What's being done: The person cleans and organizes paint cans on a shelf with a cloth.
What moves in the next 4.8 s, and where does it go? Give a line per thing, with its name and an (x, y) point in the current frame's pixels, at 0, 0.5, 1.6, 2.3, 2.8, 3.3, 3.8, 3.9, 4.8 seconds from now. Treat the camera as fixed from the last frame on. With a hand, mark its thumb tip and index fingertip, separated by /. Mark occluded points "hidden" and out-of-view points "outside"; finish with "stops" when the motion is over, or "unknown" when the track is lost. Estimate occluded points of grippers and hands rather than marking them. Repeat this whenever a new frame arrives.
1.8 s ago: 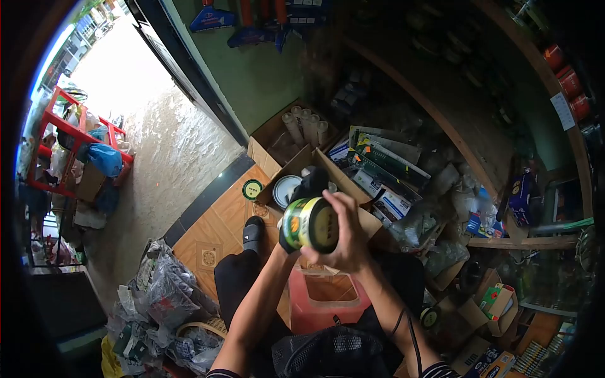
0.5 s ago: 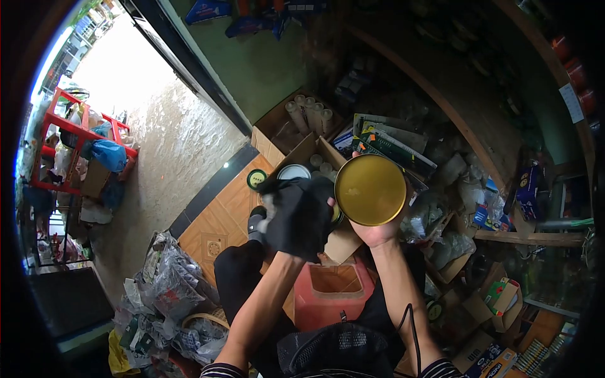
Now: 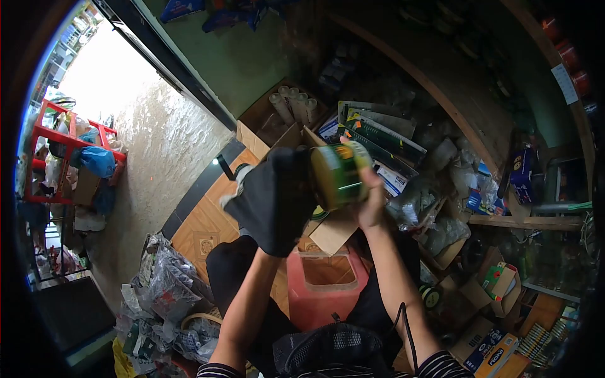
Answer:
green and yellow paint can: (340, 175) (314, 174) (309, 193) hidden hidden hidden hidden (316, 187) (293, 180)
black cloth: (274, 199) (282, 209) (277, 196) (305, 207) (314, 200) (286, 196) (271, 194) (266, 196) (264, 206)
left hand: (302, 186)/(300, 165) (310, 188)/(302, 161) (309, 193)/(290, 157) (312, 242)/(323, 227) (270, 181)/(278, 161) (262, 187)/(287, 170) (260, 189)/(287, 169) (260, 190)/(284, 169) (278, 190)/(291, 178)
right hand: (361, 169)/(345, 138) (307, 185)/(334, 145) (324, 169)/(312, 167) (323, 166)/(302, 163) (309, 211)/(316, 182) (307, 194)/(308, 166) (271, 224)/(287, 172) (266, 225)/(275, 173) (291, 214)/(294, 202)

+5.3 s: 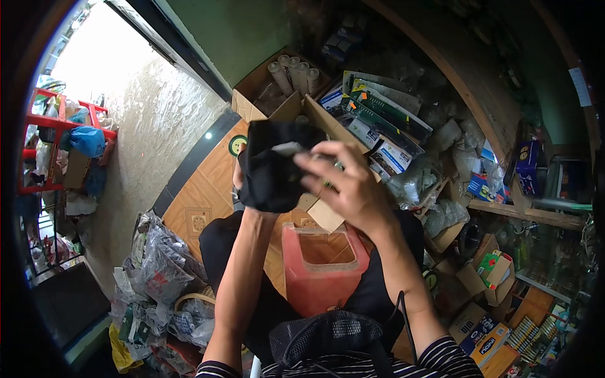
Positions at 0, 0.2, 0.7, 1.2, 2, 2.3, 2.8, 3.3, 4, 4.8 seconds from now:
green and yellow paint can: (294, 149) (293, 148) (292, 147) (282, 159) (283, 158) (291, 158) (276, 156) (290, 165) (276, 162) (297, 180)
black cloth: (276, 165) (288, 167) (295, 166) (296, 158) (307, 179) (282, 214) (298, 159) (322, 157) (320, 174) (317, 170)
left hand: (244, 153)/(274, 128) (247, 149)/(282, 128) (253, 147)/(287, 138) (263, 147)/(288, 131) (254, 142)/(275, 117) (257, 139)/(281, 118) (254, 140)/(273, 119) (273, 141)/(286, 122) (244, 141)/(268, 123) (283, 151)/(307, 140)
right hand: (307, 183)/(299, 158) (322, 164)/(312, 144) (293, 200)/(291, 185) (297, 170)/(316, 150) (308, 177)/(309, 161) (299, 201)/(292, 191) (291, 178)/(308, 134) (324, 168)/(320, 141) (317, 186)/(301, 178) (310, 173)/(311, 148)

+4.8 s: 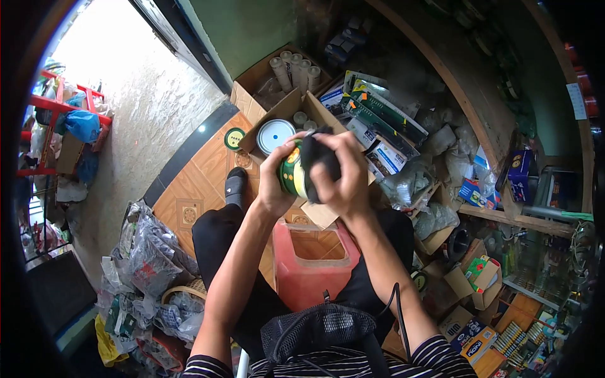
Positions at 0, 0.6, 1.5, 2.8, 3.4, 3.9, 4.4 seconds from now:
green and yellow paint can: (298, 172) (310, 153) (298, 172) (323, 177) (338, 174) (319, 167) (310, 152)
black cloth: (320, 163) (343, 138) (328, 169) (339, 158) (354, 148) (339, 132) (340, 140)
left hand: (286, 143)/(310, 134) (274, 129)/(296, 126) (284, 145)/(303, 144) (324, 157)/(325, 147) (338, 223)/(326, 130) (326, 191)/(304, 130) (287, 142)/(282, 116)
right hand: (313, 165)/(316, 140) (345, 132)/(327, 121) (330, 146)/(309, 130) (343, 138)/(324, 131) (358, 147)/(341, 140) (343, 140)/(328, 131) (312, 153)/(331, 119)

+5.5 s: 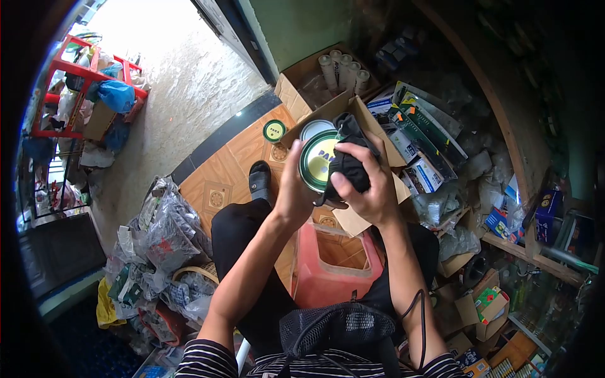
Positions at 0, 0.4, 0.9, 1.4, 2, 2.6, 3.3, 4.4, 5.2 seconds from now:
green and yellow paint can: (323, 163) (344, 149) (250, 135) (276, 152) hidden hidden (281, 150) stops
black cloth: (351, 162) (326, 163) (394, 153) (381, 159) (375, 141) (387, 138) (358, 157) (310, 117) (296, 115)
left hand: (297, 142)/(327, 138) (305, 144)/(319, 132) (240, 138)/(242, 134) (273, 153)/(264, 155) (246, 152)/(245, 151) (361, 125)/(359, 125) (378, 165)/(384, 151) (342, 107)/(349, 92) (322, 103)/(321, 95)
right hand: (344, 171)/(341, 146) (323, 182)/(315, 145) (390, 154)/(393, 134) (404, 136)/(382, 151) (370, 138)/(366, 134) (429, 134)/(424, 124) (413, 119)/(411, 112) (313, 160)/(324, 142) outside

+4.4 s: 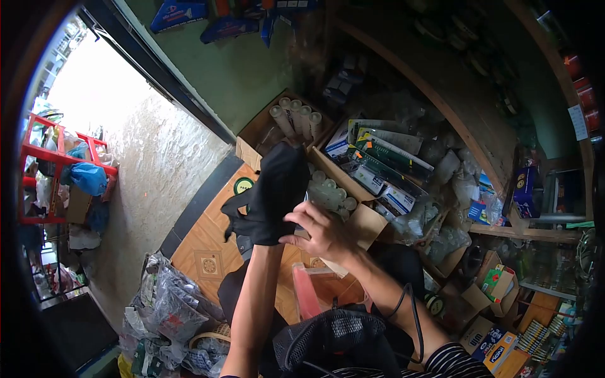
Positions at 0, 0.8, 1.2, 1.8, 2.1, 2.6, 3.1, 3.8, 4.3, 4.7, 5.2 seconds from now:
black cloth: (273, 195) (260, 192) (289, 179) (290, 203) (292, 236) (273, 234) (297, 176) (323, 377) outside outside outside
green and yellow paint can: hidden hidden hidden (321, 168) (312, 246) (305, 217) (271, 183) (286, 370) outside (258, 374) (317, 360)
left hand: (300, 177)/(302, 161) (281, 174)/(277, 166) (310, 166)/(306, 161) (305, 169)/(324, 159) (305, 216)/(314, 200) (264, 198)/(309, 174) (265, 164)/(283, 149) (318, 368)/(329, 344) outside outside/(269, 357) (281, 363)/(314, 348)
right hand: (286, 234)/(291, 217) (370, 18)/(372, 8) outside (361, 181)/(356, 181) (305, 279)/(326, 236) (448, 272)/(444, 269) (379, 327)/(374, 328) (394, 344)/(391, 339) (394, 353)/(396, 346) (423, 354)/(428, 345) outside

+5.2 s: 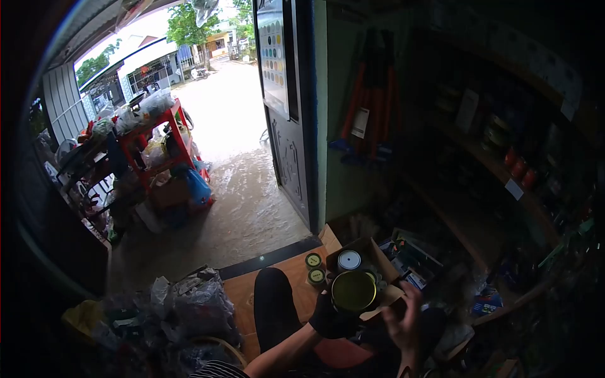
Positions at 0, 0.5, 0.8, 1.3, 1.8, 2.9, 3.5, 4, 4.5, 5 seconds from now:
black cloth: (331, 317) (326, 278) (338, 279) (338, 262) (341, 242) (345, 250) (352, 254) (351, 262) stops
green and yellow paint can: (354, 292) (345, 246) (357, 253) (358, 253) (347, 256) (375, 247) (371, 248) (377, 248) (375, 248) (382, 248)
left hand: (336, 285)/(356, 282) (334, 253)/(346, 247) (347, 252)/(355, 246) (355, 250)/(360, 241) (348, 251)/(354, 243) (360, 255)/(360, 235) (372, 249)/(368, 230) (367, 256)/(364, 238) (368, 249)/(368, 233) (368, 258)/(369, 238)
right hand: (380, 309)/(398, 284) (339, 255)/(362, 224) (351, 258)/(373, 235) (352, 259)/(372, 236) (341, 263)/(363, 237) (388, 239)/(378, 238) (365, 250)/(389, 232) (369, 251)/(391, 230) (376, 244)/(390, 235) (386, 242)/(392, 236)

